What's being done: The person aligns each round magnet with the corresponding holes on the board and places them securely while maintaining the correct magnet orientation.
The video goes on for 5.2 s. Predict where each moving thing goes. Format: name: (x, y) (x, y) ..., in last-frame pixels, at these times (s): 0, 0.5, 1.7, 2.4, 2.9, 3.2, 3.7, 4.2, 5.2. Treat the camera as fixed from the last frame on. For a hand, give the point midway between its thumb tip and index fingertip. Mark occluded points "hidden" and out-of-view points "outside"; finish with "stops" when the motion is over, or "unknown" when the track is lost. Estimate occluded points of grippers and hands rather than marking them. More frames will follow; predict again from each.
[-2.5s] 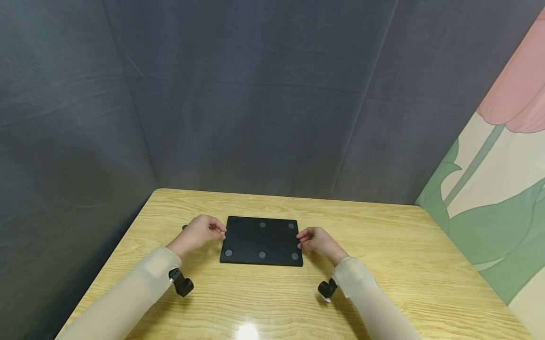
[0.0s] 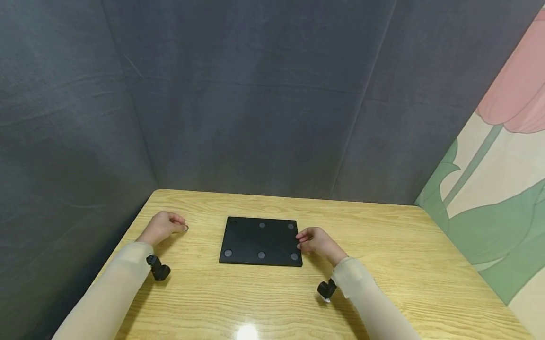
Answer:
small round dark magnet: (186, 228) (186, 227) (185, 227) (186, 227) (190, 225) (197, 222) (208, 217) (220, 214) (234, 215)
left hand: (192, 227) (192, 227) (191, 229) (191, 230) (196, 228) (202, 224) (214, 218) (226, 215) (239, 217)

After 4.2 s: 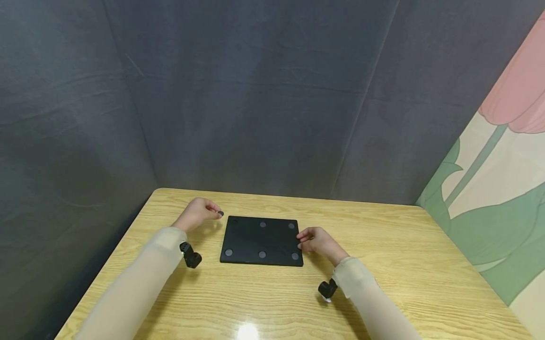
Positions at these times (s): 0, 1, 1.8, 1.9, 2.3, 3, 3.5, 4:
small round dark magnet: (221, 213) (234, 215) (233, 220) stops
left hand: (226, 214) (240, 217) (240, 219) stops

